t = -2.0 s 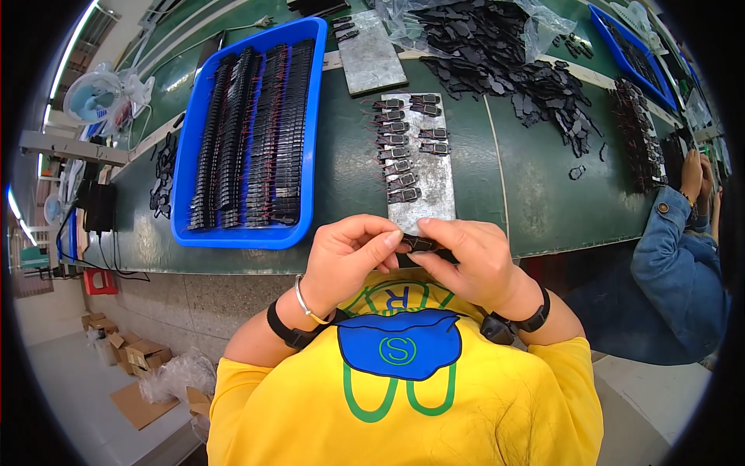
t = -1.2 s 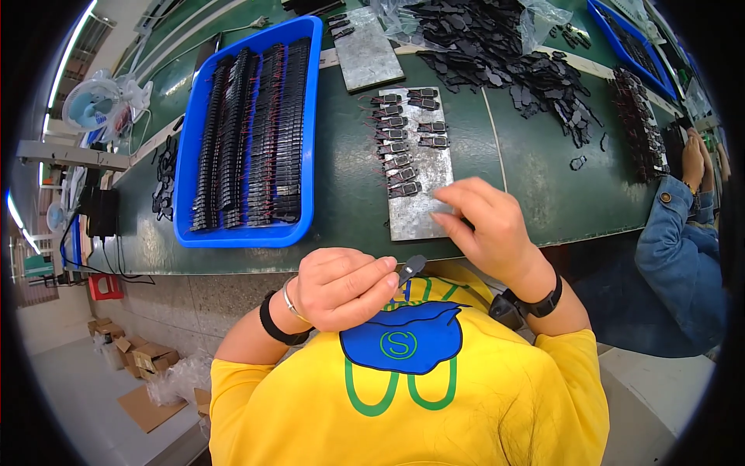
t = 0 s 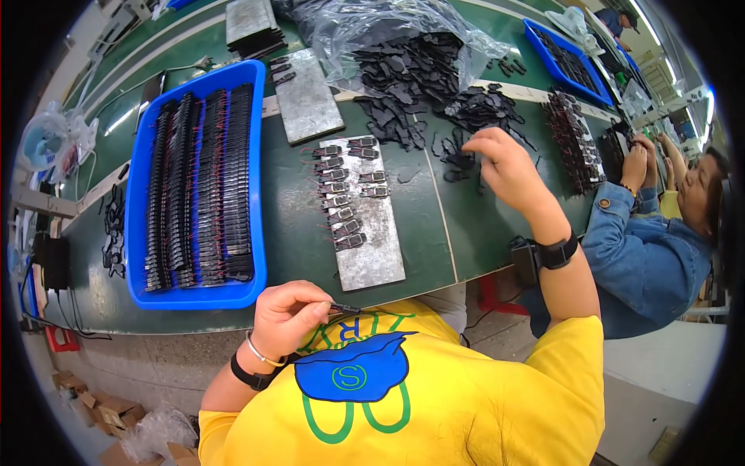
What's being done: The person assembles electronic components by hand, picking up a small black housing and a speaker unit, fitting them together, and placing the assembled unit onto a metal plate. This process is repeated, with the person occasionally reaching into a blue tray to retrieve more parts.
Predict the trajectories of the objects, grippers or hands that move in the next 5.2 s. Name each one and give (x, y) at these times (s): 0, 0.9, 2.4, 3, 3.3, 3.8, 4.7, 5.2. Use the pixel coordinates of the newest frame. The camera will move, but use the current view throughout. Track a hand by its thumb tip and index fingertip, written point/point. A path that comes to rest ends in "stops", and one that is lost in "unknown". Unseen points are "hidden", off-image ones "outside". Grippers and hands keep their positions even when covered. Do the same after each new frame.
black housing with wired speaker: (343, 309) (345, 313) (367, 274) (365, 278) (362, 280) (360, 279) (353, 298) (357, 294)
flat black plastic cover: hidden (421, 190) (377, 281) (368, 278) (366, 280) (360, 277) (355, 296) (359, 292)
left hand: (324, 308)/(326, 304) (325, 310)/(327, 306) (350, 266)/(357, 266) (347, 272)/(357, 274) (345, 274)/(354, 275) (352, 286)/(354, 281) (340, 305)/(335, 295) (349, 303)/(344, 288)
right hand: (484, 158)/(467, 146) (435, 202)/(430, 185) (387, 286)/(380, 270) (382, 284)/(376, 268) (380, 286)/(374, 270) (376, 286)/(369, 270) (362, 306)/(360, 288) (367, 303)/(368, 290)

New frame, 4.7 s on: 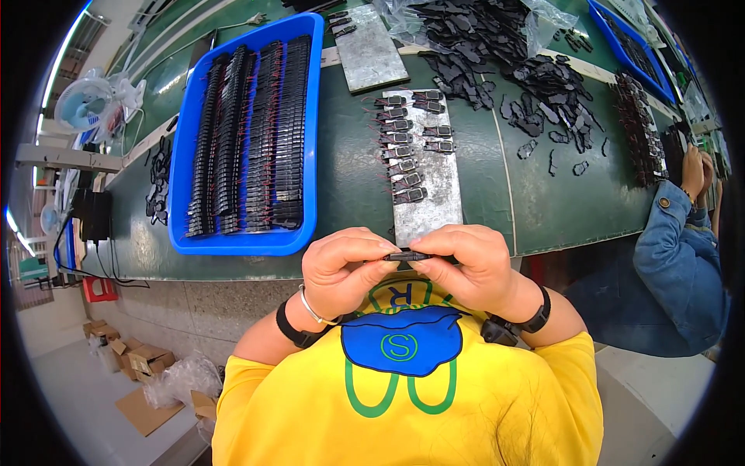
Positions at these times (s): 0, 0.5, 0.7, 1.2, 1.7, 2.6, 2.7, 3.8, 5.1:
black housing with wired speaker: (406, 256) (411, 253) (411, 254) (412, 256) (411, 255) (228, 221) (230, 219) hidden hidden
flat black plastic cover: (409, 255) (413, 252) (413, 252) (415, 255) (413, 254) (228, 220) (229, 218) hidden hidden
black housing with wired speaker: (409, 196) (409, 196) (409, 196) (409, 196) (409, 196) (409, 196) (409, 196) (417, 214) (417, 243)
left hand: (391, 263)/(387, 252) (401, 263)/(397, 245) (402, 262)/(399, 240) (404, 264)/(398, 249) (400, 266)/(398, 248) (224, 228)/(219, 224) (225, 227)/(219, 224) (397, 262)/(397, 250) (404, 252)/(409, 237)
right hand: (414, 267)/(415, 246) (420, 264)/(424, 250) (420, 263)/(423, 249) (417, 270)/(416, 243) (415, 273)/(428, 254) (431, 248)/(445, 243) (435, 245)/(448, 241) (433, 222)/(433, 205) (436, 253)/(430, 238)

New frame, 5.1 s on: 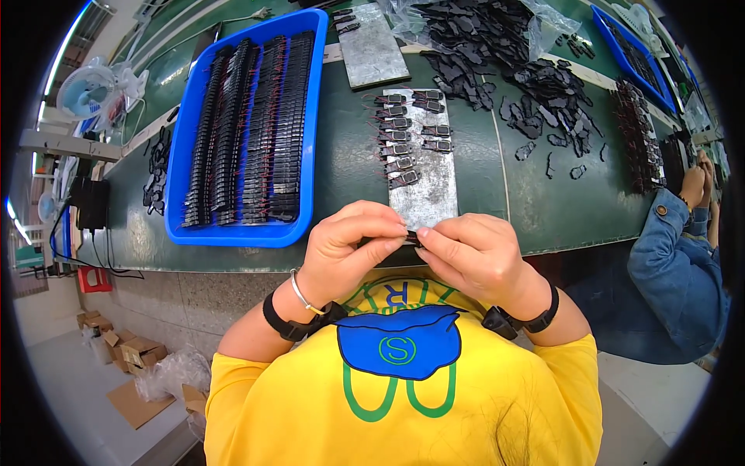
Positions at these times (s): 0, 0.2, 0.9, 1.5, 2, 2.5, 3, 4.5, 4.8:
flat black plastic cover: (525, 151) (525, 151) (525, 151) (525, 151) (525, 151) (525, 151) (525, 151) (510, 160) (514, 165)
left hand: (399, 248)/(403, 232) (406, 244)/(410, 228) (400, 228)/(406, 226) (396, 224)/(407, 221) (405, 237)/(407, 230) (401, 231)/(402, 220) (409, 226)/(414, 219) (394, 232)/(399, 232) (390, 232)/(397, 231)
right hand: (430, 250)/(424, 234) (433, 245)/(428, 231) (439, 252)/(427, 230) (427, 240)/(431, 222) (428, 238)/(426, 219) (431, 243)/(433, 226) (434, 244)/(434, 228) (521, 165)/(518, 154) (518, 172)/(517, 160)

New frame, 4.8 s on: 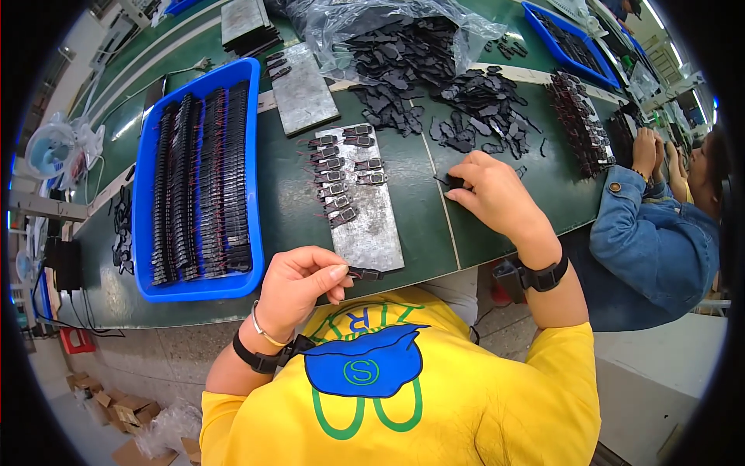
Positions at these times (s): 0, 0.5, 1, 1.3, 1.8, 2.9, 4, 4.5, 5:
black housing with wired speaker: (364, 274) (370, 264) (366, 261) (368, 263) (365, 266) (370, 279) (365, 285) (355, 283) (228, 274)
flat black plastic cover: (452, 181) (441, 202) (366, 266) (364, 266) (358, 267) (370, 277) (364, 285) (350, 285) (218, 280)
left hand: (339, 269)/(346, 265) (343, 258)/(349, 257) (347, 254)/(355, 254) (348, 257)/(358, 256) (349, 266)/(353, 260) (354, 288)/(350, 276) (353, 291)/(350, 280) (351, 291)/(348, 273) (224, 288)/(223, 285)
right hand: (457, 187)/(454, 176) (443, 216)/(443, 199) (387, 269)/(383, 253) (385, 272)/(382, 258) (384, 271)/(378, 258) (377, 289)/(377, 274) (374, 297)/(370, 270) (372, 288)/(372, 277) (386, 283)/(395, 276)

